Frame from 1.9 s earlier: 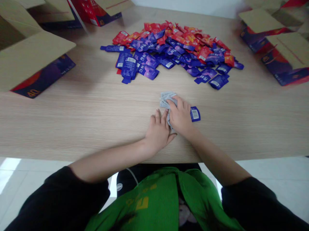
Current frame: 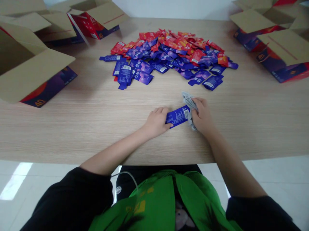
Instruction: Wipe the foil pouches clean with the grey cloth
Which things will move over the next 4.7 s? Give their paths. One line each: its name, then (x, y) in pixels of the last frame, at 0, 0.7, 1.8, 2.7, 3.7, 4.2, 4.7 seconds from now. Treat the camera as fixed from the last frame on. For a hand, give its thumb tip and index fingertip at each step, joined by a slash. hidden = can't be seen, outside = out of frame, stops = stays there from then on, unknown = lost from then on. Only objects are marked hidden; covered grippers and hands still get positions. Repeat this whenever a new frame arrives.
grey cloth: (190, 107) (195, 118) (193, 117) (190, 116) (196, 123) (170, 110) (188, 111)
purple foil pouch: (177, 117) (175, 120) (175, 119) (174, 120) (176, 119) (168, 122) (176, 120)
left hand: (170, 124)/(169, 115) (164, 128)/(169, 121) (163, 133)/(163, 120) stops
right hand: (193, 110)/(188, 100) (200, 121)/(194, 112) (198, 124)/(192, 112) (193, 122)/(185, 109) (200, 126)/(190, 118) (171, 123)/(169, 111) (189, 120)/(184, 107)

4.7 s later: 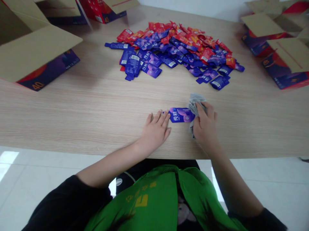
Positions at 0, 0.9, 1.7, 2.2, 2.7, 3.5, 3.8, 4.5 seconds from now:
grey cloth: (195, 108) (197, 113) (197, 113) (183, 109) (194, 109) (198, 113) (176, 108) (199, 113)
purple foil pouch: (182, 116) (182, 115) (182, 115) (176, 116) (182, 115) (183, 115) (172, 116) hidden
right hand: (196, 117)/(191, 103) (201, 121)/(196, 109) (201, 121)/(193, 110) (186, 120)/(182, 108) (196, 118)/(192, 105) (201, 122)/(197, 111) (181, 117)/(175, 105) (202, 121)/(198, 110)

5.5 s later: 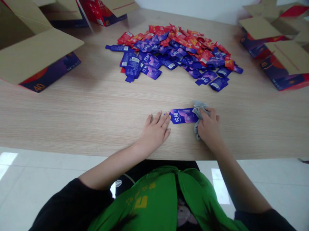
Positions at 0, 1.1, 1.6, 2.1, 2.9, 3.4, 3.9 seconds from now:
grey cloth: (199, 113) (169, 105) (200, 111) (182, 110) (179, 88) (182, 78) (208, 82)
purple foil pouch: (183, 116) (193, 115) (182, 116) (177, 117) (167, 83) (170, 66) (169, 67)
left hand: (169, 129)/(170, 116) (169, 131)/(167, 118) (169, 130)/(169, 117) (168, 130)/(168, 117) (170, 101)/(167, 89) (176, 77)/(177, 75) (194, 78)/(197, 72)
right hand: (202, 119)/(198, 110) (167, 116)/(166, 106) (204, 115)/(197, 105) (187, 121)/(179, 112) (182, 96)/(175, 89) (186, 82)/(180, 76) (212, 86)/(208, 78)

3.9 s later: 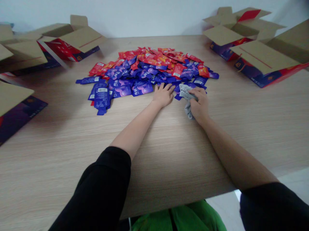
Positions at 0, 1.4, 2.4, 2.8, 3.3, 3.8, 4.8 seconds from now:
grey cloth: (187, 96) (170, 135) (146, 132) (165, 127) (154, 132) (182, 131) (181, 131)
purple foil pouch: (167, 85) (163, 145) (155, 146) (161, 144) (156, 146) (165, 143) (164, 143)
left hand: (173, 94)/(175, 87) (154, 165)/(149, 144) stops
right hand: (192, 100)/(185, 92) (174, 139)/(163, 129) (155, 146)/(145, 134) (171, 142)/(164, 127) (161, 144)/(152, 130) (186, 141)/(180, 127) (186, 141)/(181, 128)

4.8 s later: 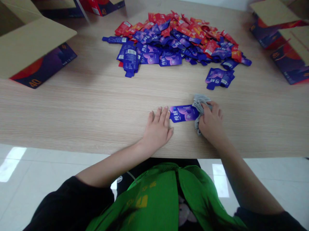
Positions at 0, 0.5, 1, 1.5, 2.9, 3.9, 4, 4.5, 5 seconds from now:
grey cloth: (200, 107) (175, 101) (202, 106) (184, 103) (171, 100) (182, 99) (190, 100) (170, 99) (199, 102)
purple foil pouch: (183, 114) (175, 115) (184, 113) (179, 115) (172, 116) (178, 114) (183, 114) stops
right hand: (203, 116)/(201, 105) (179, 112)/(174, 99) (206, 111)/(200, 96) (187, 114)/(182, 102) (172, 113)/(169, 102) (185, 112)/(181, 101) (191, 114)/(188, 102) (178, 110)/(171, 100) (202, 113)/(199, 101)

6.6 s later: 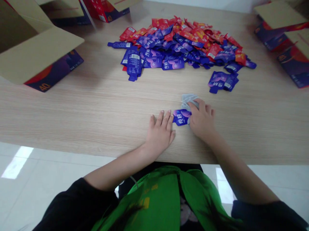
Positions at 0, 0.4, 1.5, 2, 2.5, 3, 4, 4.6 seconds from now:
grey cloth: (190, 103) (197, 102) (198, 112) (201, 112) (189, 100) (190, 102) (197, 102) (184, 105)
purple foil pouch: (183, 117) (186, 117) (186, 116) (189, 116) (183, 115) (185, 115) (187, 114) (181, 117)
left hand: (174, 130)/(173, 116) (175, 130)/(172, 115) (181, 123)/(177, 110) (182, 122)/(183, 121) (173, 127)/(174, 114) (174, 126)/(175, 114) (176, 128)/(176, 114) (176, 128)/(175, 114)
right hand: (193, 115)/(189, 104) (199, 111)/(193, 98) (202, 117)/(195, 106) (204, 120)/(198, 106) (193, 111)/(184, 96) (193, 116)/(189, 103) (199, 115)/(197, 101) (187, 117)/(181, 106)

